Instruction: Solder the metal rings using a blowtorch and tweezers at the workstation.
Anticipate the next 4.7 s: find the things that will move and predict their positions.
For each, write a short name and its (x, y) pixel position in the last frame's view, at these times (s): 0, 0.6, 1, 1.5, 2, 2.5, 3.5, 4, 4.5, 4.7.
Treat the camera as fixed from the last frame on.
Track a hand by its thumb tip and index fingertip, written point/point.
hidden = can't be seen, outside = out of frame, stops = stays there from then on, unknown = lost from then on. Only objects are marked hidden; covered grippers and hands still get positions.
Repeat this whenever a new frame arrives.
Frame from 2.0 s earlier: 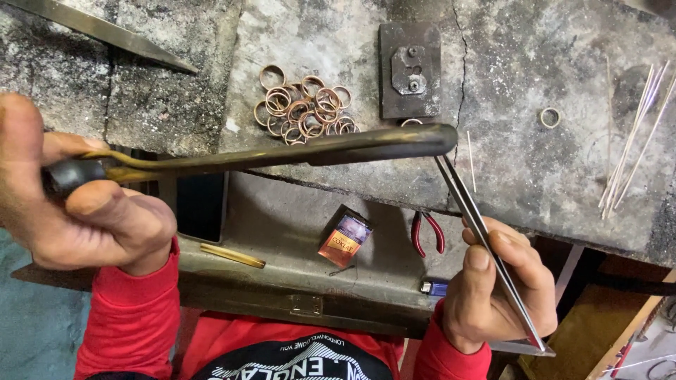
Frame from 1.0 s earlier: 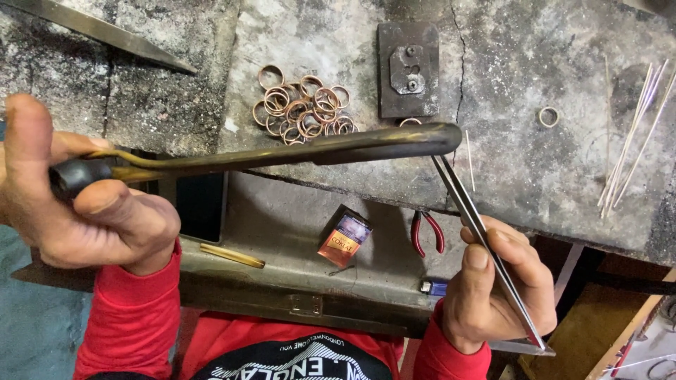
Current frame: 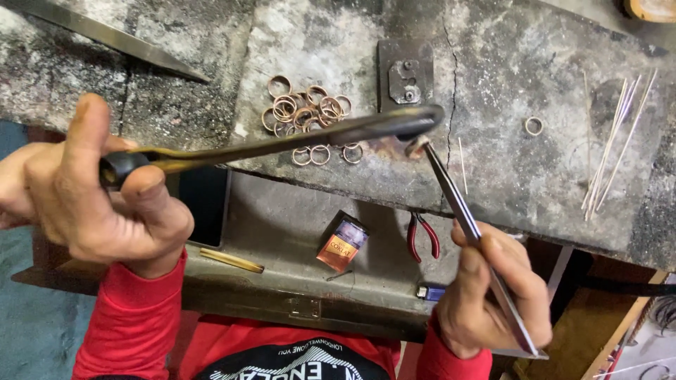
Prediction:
brass and black blowtorch: (275, 145) (250, 134) (251, 133) (245, 133) (247, 132) (250, 133) (267, 200) stops
long steel tweezers: (480, 247) (455, 245) (460, 245) (504, 243) (506, 240) (507, 241) (516, 232) stops
copper-coloured metal ring: (417, 147) (407, 149) (406, 150) (427, 198) (427, 197) (427, 198) (429, 172) stops
left hand: (142, 180)/(91, 105) (102, 179)/(49, 111) (99, 176)/(49, 107) (93, 174)/(43, 101) (95, 170)/(50, 98) (97, 173)/(56, 100) (84, 234)/(26, 151) (84, 232)/(31, 152) stops
right hand: (475, 253)/(494, 247) (449, 246)/(460, 242) (457, 246)/(473, 240) (529, 250)/(520, 244) (540, 248)/(518, 244) (542, 247)/(517, 241) (536, 235)/(518, 234) stops

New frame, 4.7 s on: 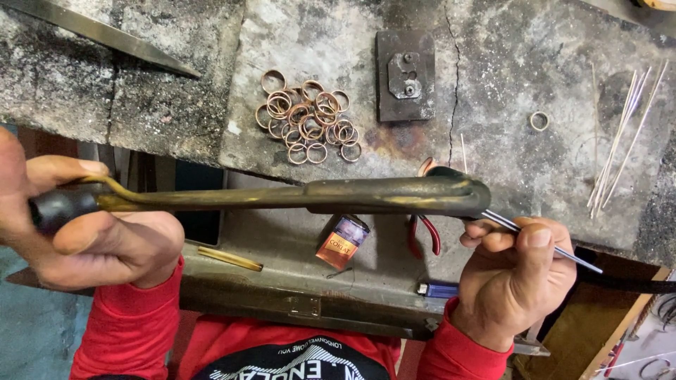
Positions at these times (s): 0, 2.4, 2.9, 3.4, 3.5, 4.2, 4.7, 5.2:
brass and black blowtorch: (262, 197) hidden (239, 127) (258, 136) (260, 136) (241, 137) (241, 136) (241, 148)
long steel tweezers: (518, 229) (584, 233) (478, 256) (490, 250) (483, 245) (471, 240) stops
small pale metal ring: (539, 121) (518, 123) (414, 135) (401, 133) stops
right hand: (540, 230)/(521, 231) (581, 212)/(595, 207) (464, 234)/(475, 230) (477, 241)/(501, 235) (474, 239)/(492, 236) (464, 237)/(476, 235) stops

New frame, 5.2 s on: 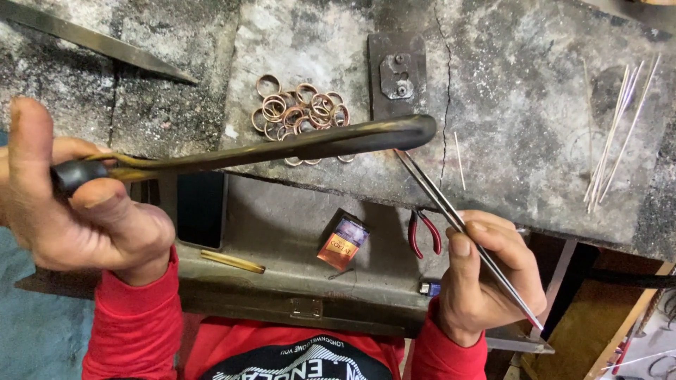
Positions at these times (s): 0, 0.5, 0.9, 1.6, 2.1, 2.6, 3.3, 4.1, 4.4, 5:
brass and black blowtorch: (247, 155) (238, 149) (262, 144) (291, 155) (254, 151) (241, 156) (236, 158) (242, 149) (245, 159) (237, 150)
long steel tweezers: (469, 237) (469, 239) (451, 239) stops
left hand: (94, 194)/(25, 110) (82, 193)/(25, 114) (133, 190)/(65, 121) (175, 192)/(130, 131) (112, 194)/(33, 116) (90, 196)/(29, 120) (81, 196)/(23, 125) (88, 193)/(28, 124) (98, 192)/(39, 117) (87, 191)/(26, 125)
right hand: (463, 237)/(477, 233) (466, 238)/(478, 235) (446, 249)/(457, 246) (442, 244)/(450, 243) (444, 242)/(452, 241) (443, 242)/(452, 239) (446, 244)/(457, 239) stops

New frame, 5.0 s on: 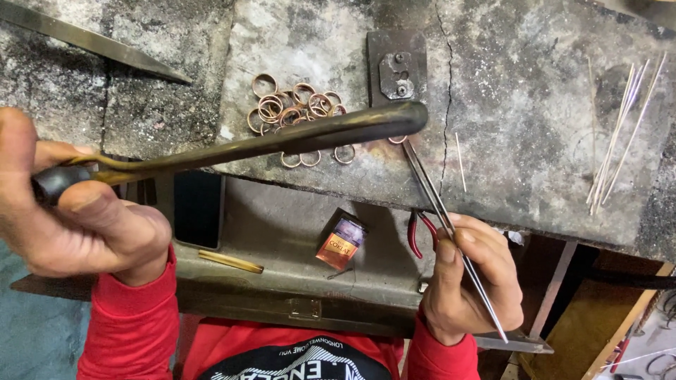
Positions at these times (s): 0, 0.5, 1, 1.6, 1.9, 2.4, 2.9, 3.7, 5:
right hand: (450, 243)/(461, 239) (443, 246)/(453, 240) (442, 245)/(452, 240) (446, 248)/(457, 242) (441, 246)/(453, 239) (443, 248)/(455, 240) (444, 246)/(454, 240) (436, 246)/(446, 245) (441, 248)/(451, 243)

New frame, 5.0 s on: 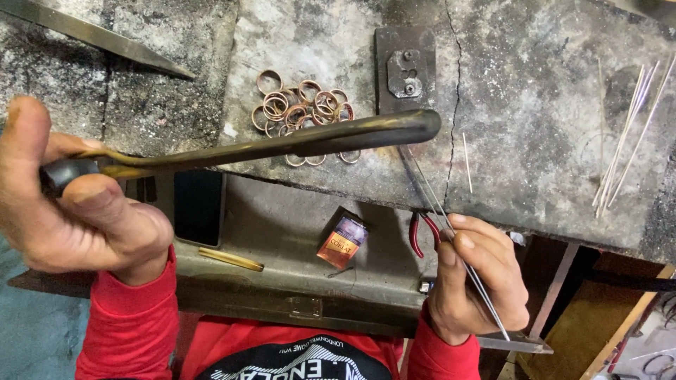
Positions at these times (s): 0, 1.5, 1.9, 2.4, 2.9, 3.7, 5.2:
brass and black blowtorch: (243, 152) (258, 156) (251, 151) (259, 155) (259, 154) (239, 136) (246, 152)
long steel tweezers: (454, 242) (479, 240) (478, 236) (478, 235) (480, 233) (518, 253) (470, 253)
short silver solder wire: (467, 163) (399, 186) (403, 176) (403, 175) (404, 172) (454, 162) (454, 162)
left hand: (85, 188)/(28, 113) (104, 192)/(40, 105) (99, 189)/(20, 102) (102, 191)/(28, 102) (103, 189)/(31, 99) (70, 191)/(7, 114) (86, 191)/(31, 105)
right hand: (449, 247)/(459, 243) (487, 241)/(494, 244) (486, 239)/(497, 243) (486, 235)/(497, 242) (487, 230)/(496, 236) (512, 255)/(536, 261) (463, 252)/(478, 245)

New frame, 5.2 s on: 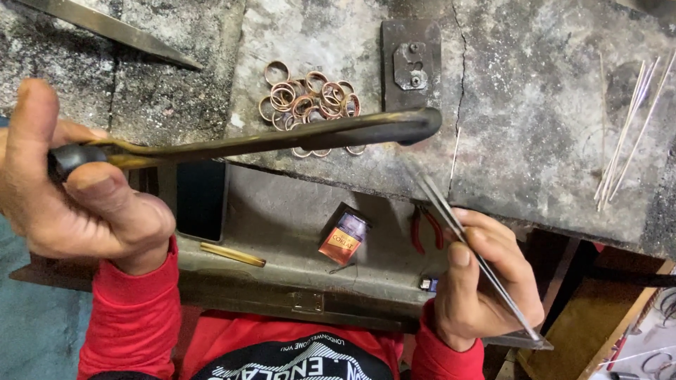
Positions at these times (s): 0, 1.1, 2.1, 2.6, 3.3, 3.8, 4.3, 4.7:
brass and black blowtorch: (248, 144) (229, 144) (253, 148) (253, 148) (255, 149) (240, 145) (255, 147) (262, 154)
long steel tweezers: (470, 247) (489, 263) (484, 236) (483, 232) (485, 230) (459, 245) (462, 241) (466, 241)
short silver solder wire: (455, 154) (455, 154) (405, 167) (404, 164) (404, 161) (452, 159) stops
left hand: (90, 179)/(36, 92) (64, 184)/(63, 139) (96, 182)/(29, 103) (99, 183)/(29, 100) (98, 183)/(34, 103) (75, 190)/(14, 113) (103, 183)/(44, 106) (104, 187)/(40, 115)
right hand: (463, 246)/(479, 239) (488, 261)/(502, 254) (492, 239)/(503, 242) (491, 234)/(503, 239) (493, 230)/(501, 233) (455, 252)/(470, 242) (461, 249)/(476, 239) (460, 243)/(474, 233)

